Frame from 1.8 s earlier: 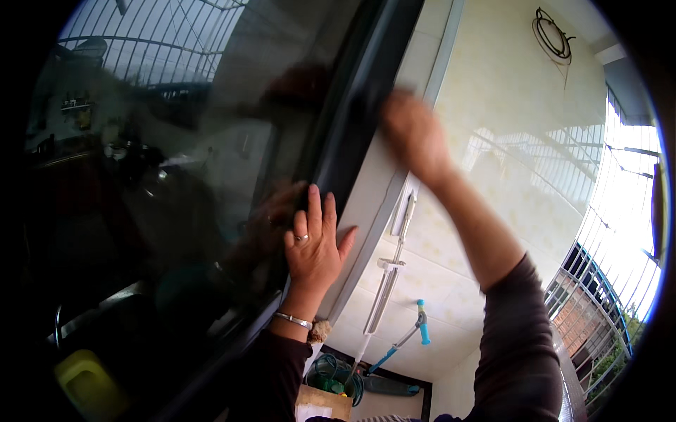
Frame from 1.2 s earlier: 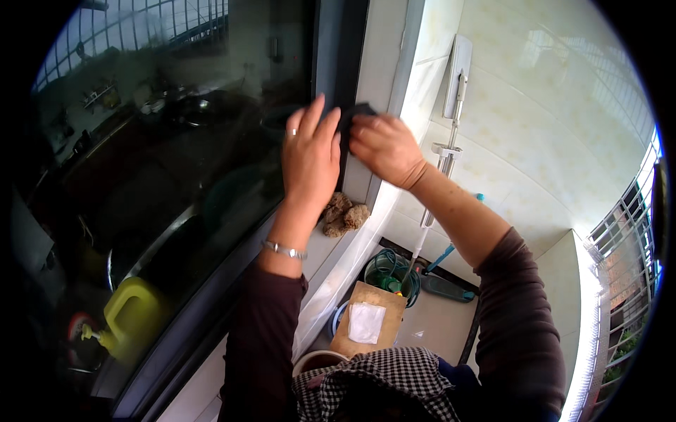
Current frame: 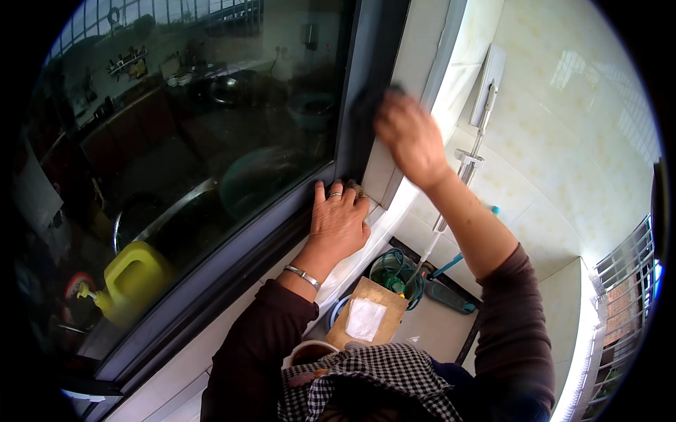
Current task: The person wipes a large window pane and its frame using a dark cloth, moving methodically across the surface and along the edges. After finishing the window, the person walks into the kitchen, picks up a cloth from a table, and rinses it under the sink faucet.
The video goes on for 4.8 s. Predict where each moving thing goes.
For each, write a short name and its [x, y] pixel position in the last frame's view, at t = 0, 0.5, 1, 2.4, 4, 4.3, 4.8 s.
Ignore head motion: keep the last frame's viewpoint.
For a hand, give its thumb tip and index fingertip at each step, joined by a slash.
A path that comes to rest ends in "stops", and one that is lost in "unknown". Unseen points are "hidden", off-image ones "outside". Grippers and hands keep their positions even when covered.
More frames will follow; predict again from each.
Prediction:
dark grey cloth: [372, 103] [360, 130] [377, 156] [393, 261] [366, 64] [362, 102] [349, 113]
knobbly brown ginger pieces: [356, 191] [352, 190] [360, 207] hidden [307, 233] hidden hidden
left hand: [363, 221]/[360, 204] [370, 220]/[363, 198] [358, 214]/[353, 197] [341, 203]/[349, 193] [370, 207]/[368, 183] [363, 195]/[356, 169] [366, 197]/[355, 177]
right hand: [385, 142]/[378, 132] [369, 138]/[361, 131] [388, 179]/[378, 167] [398, 260]/[394, 248] [344, 92]/[363, 64] [345, 119]/[364, 96] [343, 128]/[352, 102]

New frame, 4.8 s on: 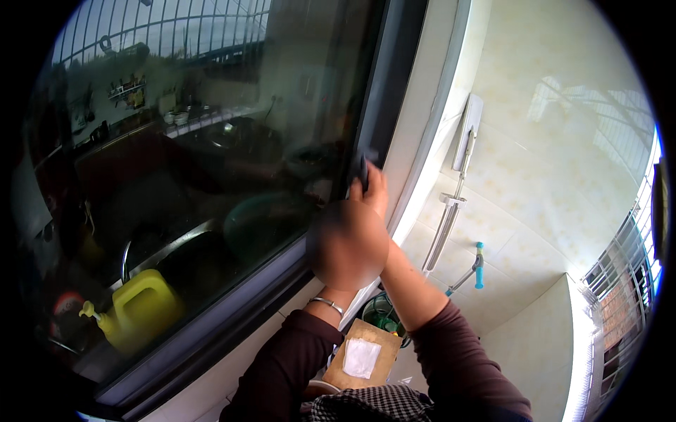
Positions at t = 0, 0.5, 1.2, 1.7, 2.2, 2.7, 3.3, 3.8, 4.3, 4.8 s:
dark grey cloth: [367, 166] [368, 158] outside outside outside outside [415, 59] outside hidden hidden
left hand: [377, 239]/[368, 222] [388, 240]/[373, 217] [385, 209]/[373, 174] [386, 198]/[377, 164] [390, 192]/[381, 156] [409, 131]/[396, 92] [403, 131]/[395, 91] outside unknown
right hand: [360, 179]/[370, 156] [363, 177]/[366, 153] outside outside outside outside [427, 78]/[418, 66] outside unknown

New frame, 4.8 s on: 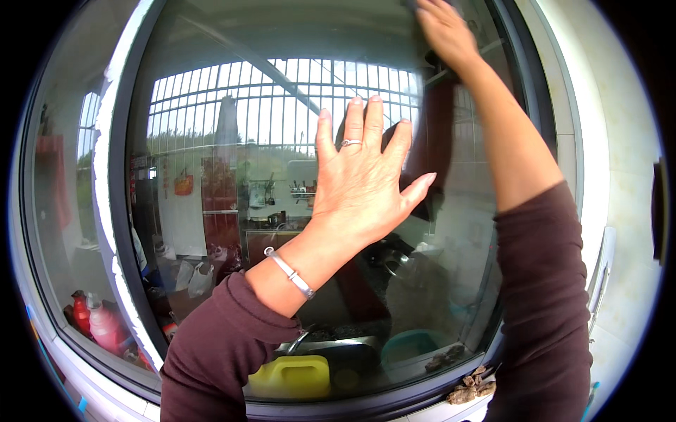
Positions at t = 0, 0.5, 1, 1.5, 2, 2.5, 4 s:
dark grey cloth: [416, 11] [451, 7] [161, 56] [282, 40] hidden hidden [345, 289]
left hand: [422, 175]/[408, 121] [211, 91]/[198, 68] [157, 87]/[147, 78] [178, 111]/[168, 90] [181, 105]/[154, 87] [188, 103]/[155, 89] [249, 193]/[268, 161]
right hand: [436, 19]/[435, 4] [430, 13]/outside [170, 110]/[159, 95] [292, 93]/[276, 65] [228, 8]/outside [217, 5]/outside [356, 323]/[352, 299]

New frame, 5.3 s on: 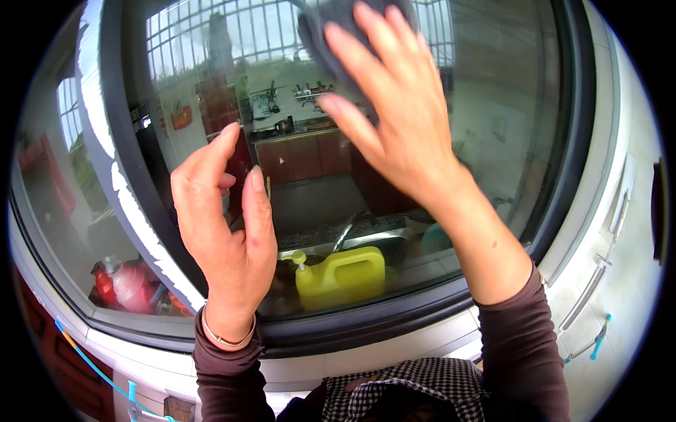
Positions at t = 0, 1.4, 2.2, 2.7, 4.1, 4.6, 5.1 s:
dark grey cloth: [340, 37] [416, 351] [414, 339] [285, 274] hidden [529, 33] [562, 39]
left hand: [251, 173]/[235, 126] [353, 316]/[361, 302] [401, 333]/[397, 317] [271, 331]/[240, 306] [275, 264]/[214, 245] [410, 129]/[418, 70] [431, 60]/[403, 9]
right hand: [336, 119]/[325, 69] [459, 351]/[434, 340] [421, 354]/[437, 318] [305, 305]/[280, 297] [273, 249]/[249, 234] [528, 48]/[535, 35] [565, 50]/[570, 38]

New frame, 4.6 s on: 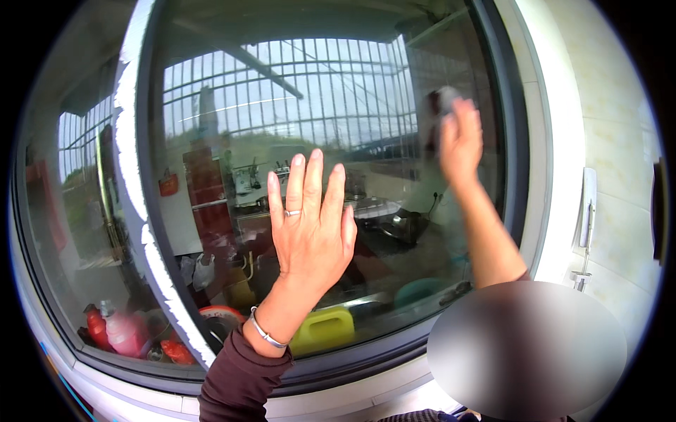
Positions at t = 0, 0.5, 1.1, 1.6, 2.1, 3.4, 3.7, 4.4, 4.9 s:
dark grey cloth: [447, 103] [485, 94] [480, 72] [486, 129] [485, 188] [325, 341] [342, 387] [437, 350] [413, 363]
left hand: [341, 211]/[339, 170] [357, 156]/[334, 119] [349, 160]/[326, 118] [315, 165]/[299, 123] unknown
right hand: [446, 118]/[453, 103] [487, 103]/[493, 88] [476, 71]/[479, 62] [396, 165]/[396, 139] [488, 178]/[498, 161] [348, 345]/[338, 335] [353, 396]/[337, 387] [439, 364]/[432, 350] [421, 376]/[410, 361]

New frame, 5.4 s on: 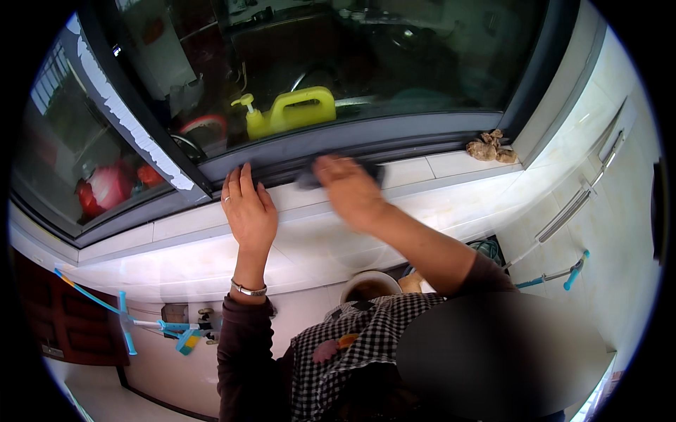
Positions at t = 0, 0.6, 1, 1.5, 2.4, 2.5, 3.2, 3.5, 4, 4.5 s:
dark grey cloth: [322, 172] [291, 171] [400, 157] [348, 162] [267, 146] [298, 138] [497, 106] [506, 110] [397, 117] [395, 156]
left hand: [259, 185]/[247, 163] [246, 178]/[231, 165] [278, 172]/[259, 156] [280, 173]/[257, 154] [254, 189]/[233, 165] [277, 177]/[264, 149] [380, 160]/[368, 123] [380, 162]/[371, 126] [372, 161]/[366, 123] [332, 159]/[331, 123]
right hand: [344, 180]/[334, 162] [251, 195]/[247, 189] [408, 160]/[395, 144] [365, 173]/[357, 153] [284, 157]/[269, 145] [317, 149]/[302, 135] [501, 115]/[499, 113] [505, 112]/[504, 112] [413, 128]/[410, 128] [361, 164]/[357, 160]

